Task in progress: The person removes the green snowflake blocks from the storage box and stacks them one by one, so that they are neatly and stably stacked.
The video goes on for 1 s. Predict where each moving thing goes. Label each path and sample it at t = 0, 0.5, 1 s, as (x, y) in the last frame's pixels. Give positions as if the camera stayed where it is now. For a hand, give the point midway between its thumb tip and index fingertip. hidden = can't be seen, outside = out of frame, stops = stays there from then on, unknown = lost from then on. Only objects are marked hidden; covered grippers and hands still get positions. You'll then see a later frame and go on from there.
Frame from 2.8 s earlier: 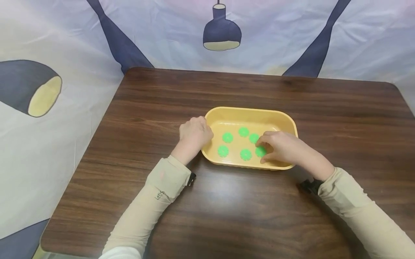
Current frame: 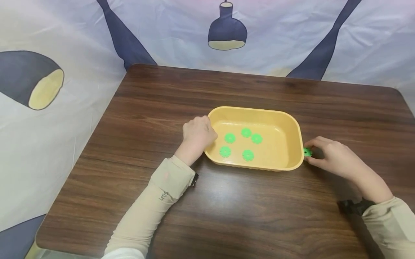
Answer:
right hand: (301, 155) (302, 151) (291, 132)

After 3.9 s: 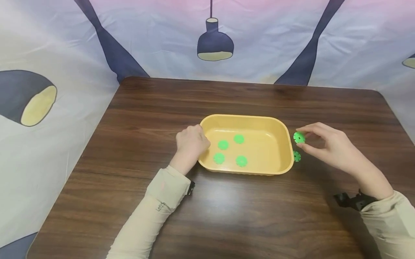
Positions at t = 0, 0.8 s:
green snowflake block: (299, 137) (298, 154)
right hand: (294, 141) (294, 157)

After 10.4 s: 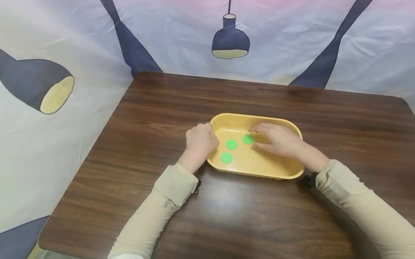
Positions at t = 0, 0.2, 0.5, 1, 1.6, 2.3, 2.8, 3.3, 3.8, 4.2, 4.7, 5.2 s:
green snowflake block: (248, 140) (248, 140) (249, 140) (249, 145) (249, 144) (257, 147) (298, 145) (314, 155) (312, 160) stops
right hand: (246, 139) (243, 143) (242, 143) (243, 145) (243, 146) (252, 149) (292, 148) (307, 157) (305, 163) (303, 162) stops

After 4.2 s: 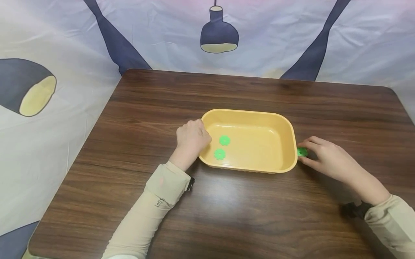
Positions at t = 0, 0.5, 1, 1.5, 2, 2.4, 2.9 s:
right hand: (294, 156) (293, 156) (292, 154) (293, 156) (292, 156) (293, 157) (297, 147)

